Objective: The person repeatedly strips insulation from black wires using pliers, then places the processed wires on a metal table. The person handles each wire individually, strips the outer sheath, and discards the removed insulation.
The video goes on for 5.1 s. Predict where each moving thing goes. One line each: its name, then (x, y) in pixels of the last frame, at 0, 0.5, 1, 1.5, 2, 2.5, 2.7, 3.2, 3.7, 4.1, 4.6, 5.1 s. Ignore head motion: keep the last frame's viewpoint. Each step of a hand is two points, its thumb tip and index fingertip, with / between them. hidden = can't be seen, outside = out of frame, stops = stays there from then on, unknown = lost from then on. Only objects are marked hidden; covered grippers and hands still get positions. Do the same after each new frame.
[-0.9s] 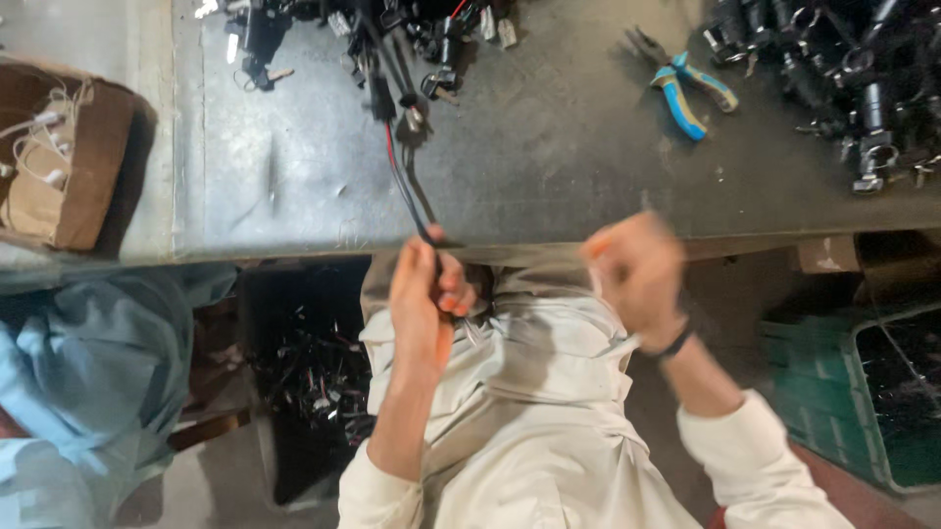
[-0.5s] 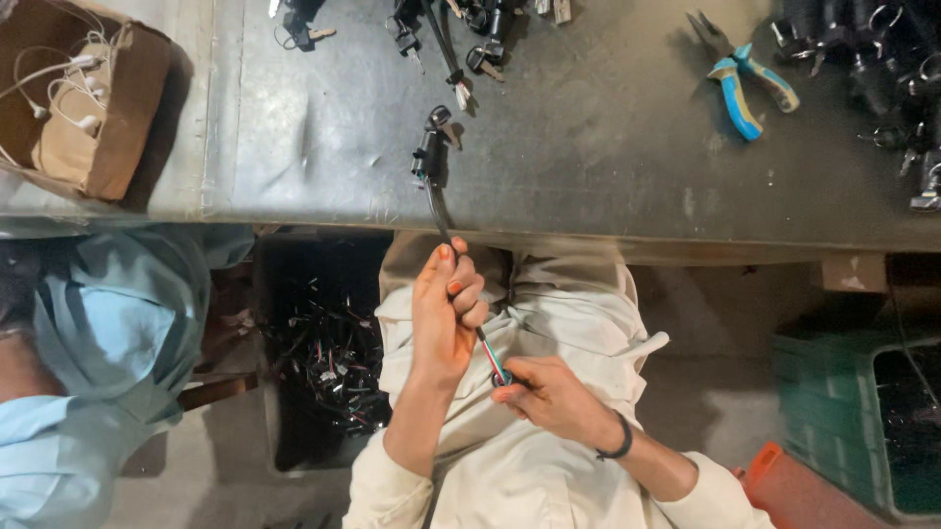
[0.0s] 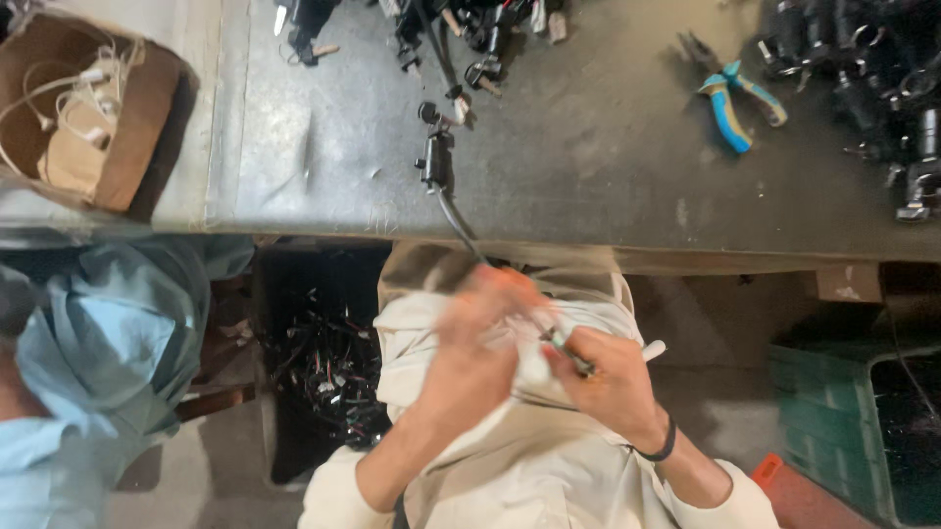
black ignition switch with cable: (465, 238) (542, 296) (584, 312) (629, 409) (624, 435) (630, 390) (613, 259) (603, 296) (605, 258) (561, 239) (575, 270) (559, 250)
blue and yellow pliers: (726, 88) (726, 88) (726, 88) (726, 88) (726, 88) (726, 88) (726, 88) (726, 88) (723, 108) (671, 277) (561, 319) (554, 334)
left hand: (506, 330)/(515, 301) (462, 272)/(457, 234) (517, 376)/(536, 366) (524, 393)/(516, 367) (525, 397)/(513, 375) (553, 373)/(544, 354) (529, 319)/(534, 306) (539, 337)/(547, 293) (532, 334)/(513, 296) (512, 307)/(497, 276) (514, 334)/(507, 310) (515, 329)/(496, 303)
right hand: (546, 358)/(566, 364) (641, 364)/(672, 339) (549, 333)/(548, 328) (547, 400)/(546, 379) (557, 402)/(539, 386) (564, 383)/(551, 368) (554, 330)/(546, 319) (566, 325)/(561, 314) (710, 136)/(735, 123) (667, 293)/(673, 275) (560, 330)/(559, 307) (552, 351)/(550, 325)

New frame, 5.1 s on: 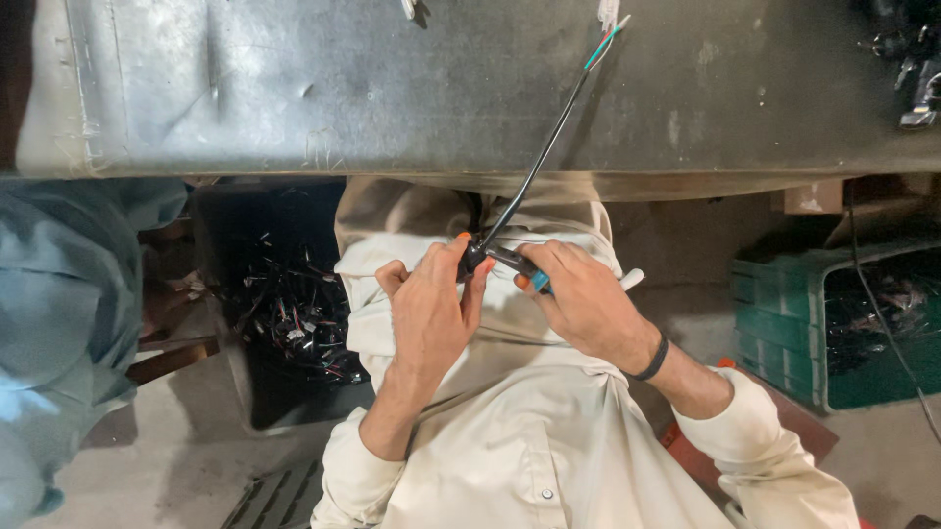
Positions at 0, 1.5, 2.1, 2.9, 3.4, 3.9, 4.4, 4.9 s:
black ignition switch with cable: (532, 173) (641, 76) hidden hidden hidden hidden hidden hidden
blue and yellow pliers: (531, 272) (661, 178) outside stops
black ignition switch with cable: hidden hidden outside (418, 189) (424, 198) (615, 238) (589, 252) (604, 347)
left hand: (487, 265)/(465, 238) (631, 165)/(608, 101) outside (424, 178)/(424, 174) (483, 259)/(496, 234) (498, 257)/(460, 218) (504, 310)/(517, 304) (498, 324)/(490, 297)
right hand: (527, 286)/(524, 258) (642, 177)/(651, 144) (669, 80)/(709, 47) (521, 284)/(528, 270) (520, 312)/(560, 325) (583, 317)/(597, 253) (524, 274)/(536, 268) (532, 336)/(517, 314)

